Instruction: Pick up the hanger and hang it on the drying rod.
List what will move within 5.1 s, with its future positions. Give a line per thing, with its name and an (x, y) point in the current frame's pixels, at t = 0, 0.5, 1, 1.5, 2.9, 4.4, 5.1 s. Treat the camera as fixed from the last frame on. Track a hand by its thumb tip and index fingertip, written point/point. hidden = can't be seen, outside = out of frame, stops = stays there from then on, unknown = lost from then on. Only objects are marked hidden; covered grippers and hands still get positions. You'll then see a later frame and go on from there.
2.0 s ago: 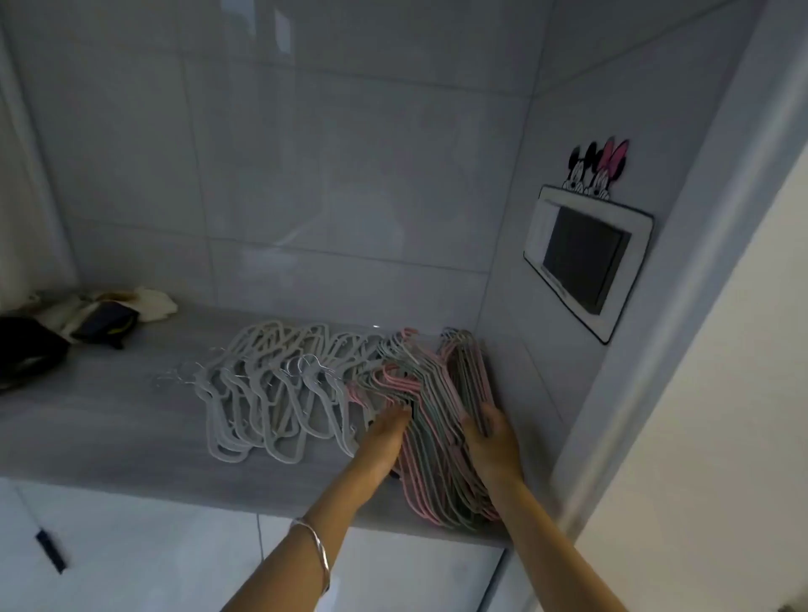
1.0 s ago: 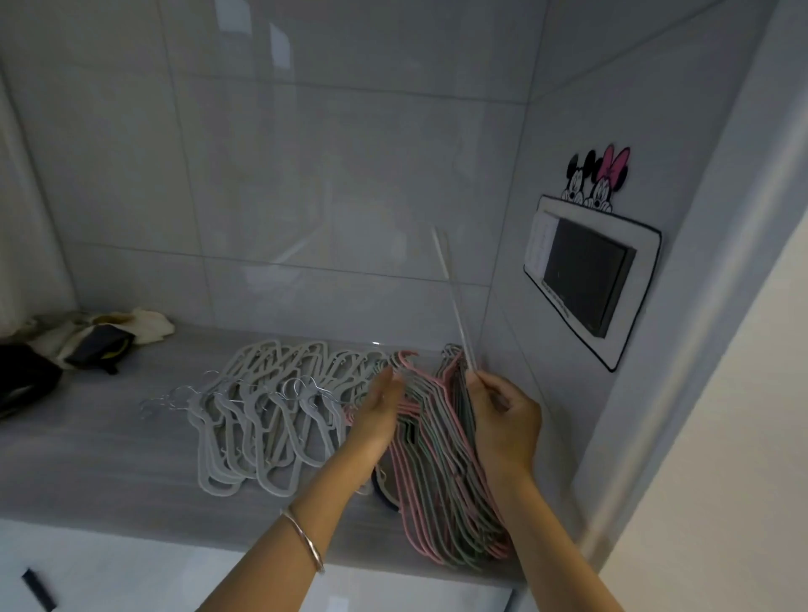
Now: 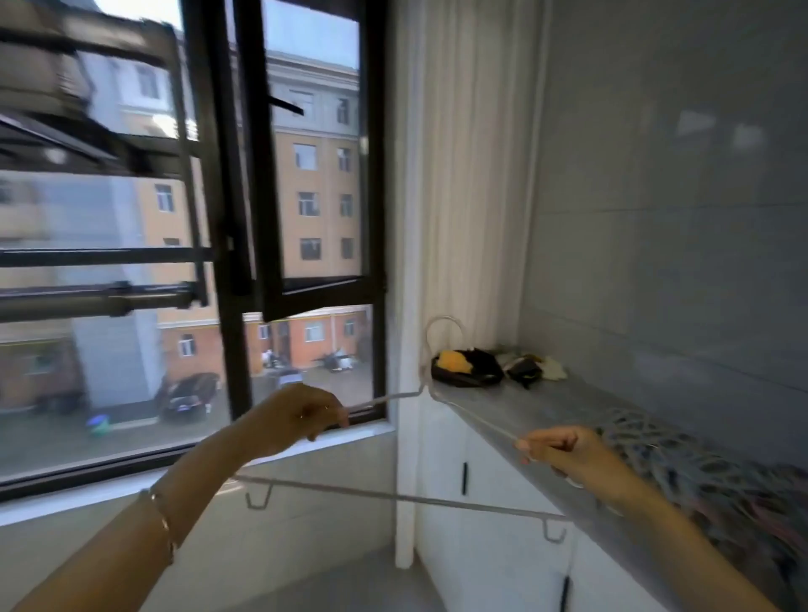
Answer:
white hanger: (417, 442) (76, 480) outside outside (46, 558) stops
pink hanger: hidden hidden hidden hidden hidden outside (683, 442)
left hand: (347, 412)/(348, 429) outside/(18, 485) outside outside/(12, 434) (473, 489)/(406, 391) (767, 490)/(765, 486) (616, 454)/(621, 480)
right hand: (520, 445)/(515, 454) (312, 394)/(318, 379) outside (43, 355)/(41, 374) (598, 477)/(589, 456) outside (624, 443)/(634, 444)

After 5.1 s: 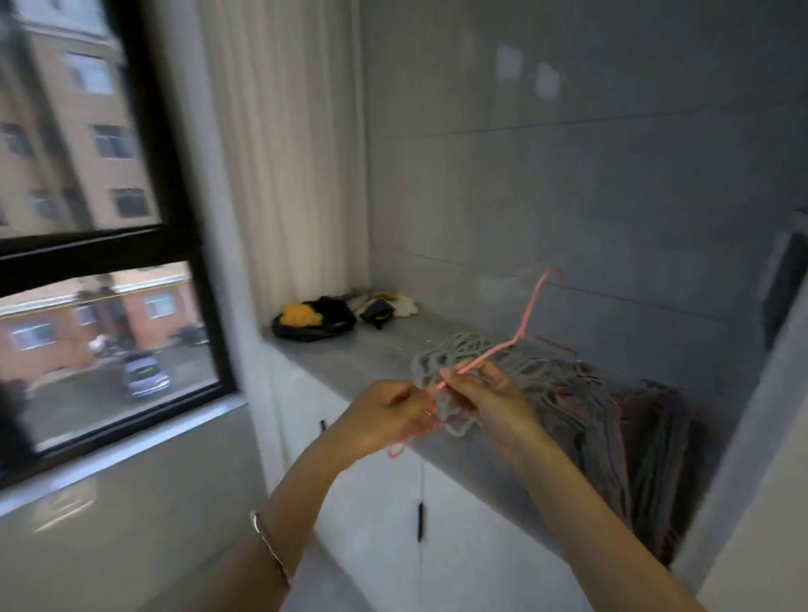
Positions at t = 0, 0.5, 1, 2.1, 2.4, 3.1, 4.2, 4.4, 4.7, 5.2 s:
pink hanger: (486, 366) outside hidden hidden hidden hidden hidden hidden hidden hidden
pink hanger: hidden hidden hidden hidden hidden hidden hidden hidden (622, 441) (644, 400)

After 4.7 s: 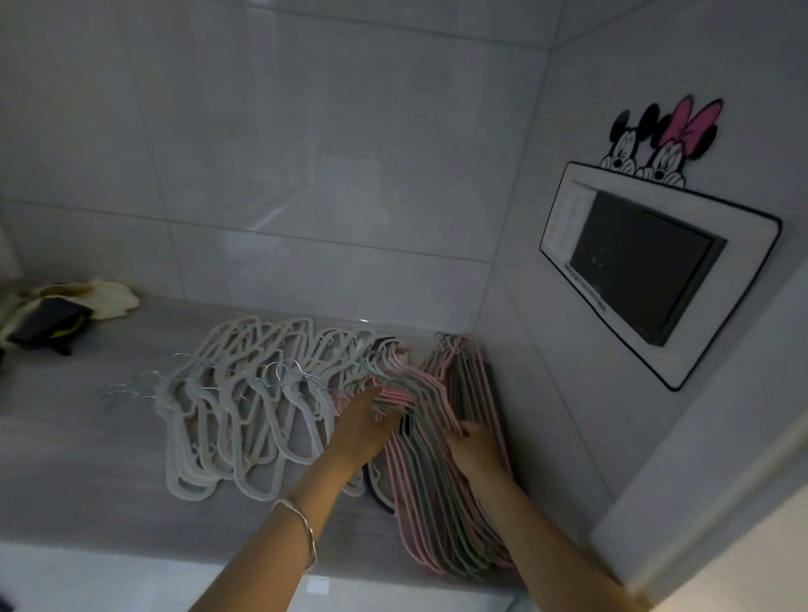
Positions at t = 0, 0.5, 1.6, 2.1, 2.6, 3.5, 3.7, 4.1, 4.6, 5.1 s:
pink hanger: (448, 416) (479, 384) hidden hidden hidden hidden hidden hidden hidden hidden
left hand: (402, 408)/(386, 384) (392, 382)/(384, 364) unknown
right hand: (446, 431)/(445, 440) (474, 357)/(465, 356) unknown

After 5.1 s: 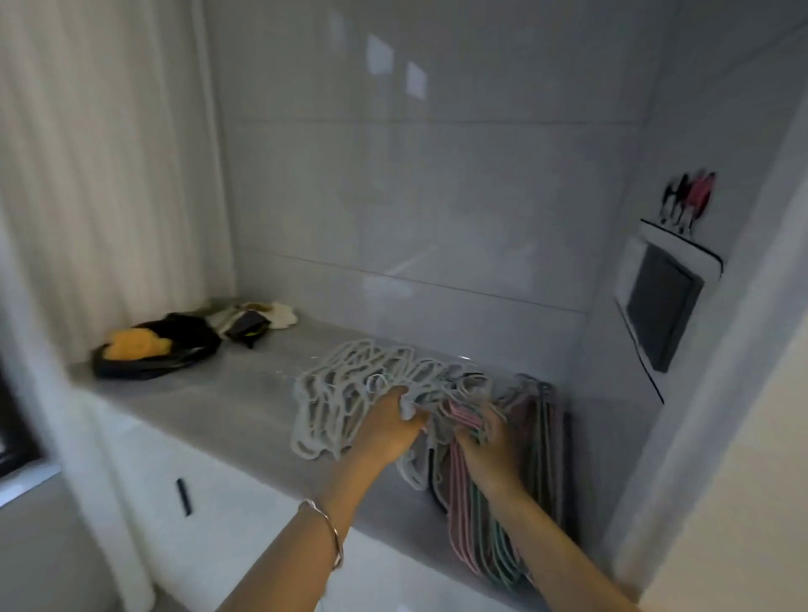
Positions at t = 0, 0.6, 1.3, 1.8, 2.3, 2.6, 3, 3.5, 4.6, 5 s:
light gray hanger: hidden (509, 460) (436, 359) outside hidden hidden hidden hidden hidden hidden
left hand: (431, 406)/(413, 382) (466, 416)/(465, 405) (387, 349)/(390, 365) outside unknown
right hand: (460, 430)/(471, 407) (510, 461)/(510, 464) (421, 370)/(422, 366) outside unknown

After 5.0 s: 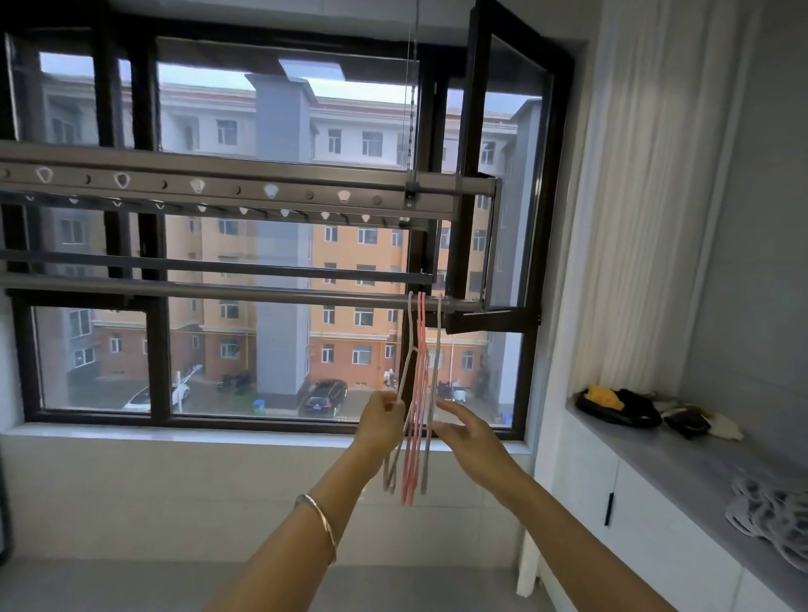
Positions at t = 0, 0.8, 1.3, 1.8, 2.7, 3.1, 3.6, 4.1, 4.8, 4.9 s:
light gray hanger: hidden hidden hidden outside (730, 506) (638, 504) (412, 506) (323, 429) (380, 369) (377, 366)
left hand: (405, 396)/(399, 391) (733, 470)/(695, 438) outside outside (671, 456)/(660, 454) (593, 493)/(592, 519) (358, 517)/(387, 552) (306, 445)/(323, 449) (375, 382)/(385, 385) (371, 378)/(380, 382)
right hand: (436, 415)/(434, 396) outside outside outside (724, 493)/(713, 483) (602, 494)/(596, 493) (378, 487)/(378, 455) (439, 469)/(429, 445) (450, 417)/(449, 395) (447, 414)/(448, 395)

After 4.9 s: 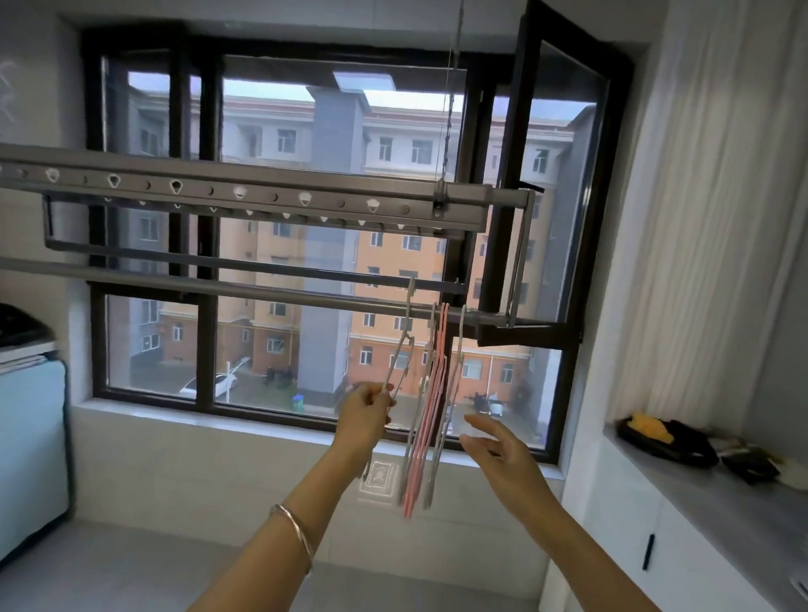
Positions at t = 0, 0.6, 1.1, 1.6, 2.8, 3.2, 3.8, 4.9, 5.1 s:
light gray hanger: (393, 376) (397, 404) stops
light gray hanger: hidden hidden hidden outside (795, 517) (693, 491) (323, 402) (371, 376) (378, 399)
left hand: (385, 387)/(395, 392) (479, 391)/(463, 355) (804, 552)/(762, 500) outside (773, 502)/(785, 528) (663, 474)/(684, 484) (278, 389)/(302, 404) (364, 373)/(371, 381) (375, 394)/(380, 401)
right hand: (459, 432)/(461, 412) (508, 445)/(512, 428) outside outside (781, 503)/(781, 508) (699, 448)/(679, 441) (366, 384)/(367, 364) (379, 435)/(401, 399) (388, 432)/(407, 398)

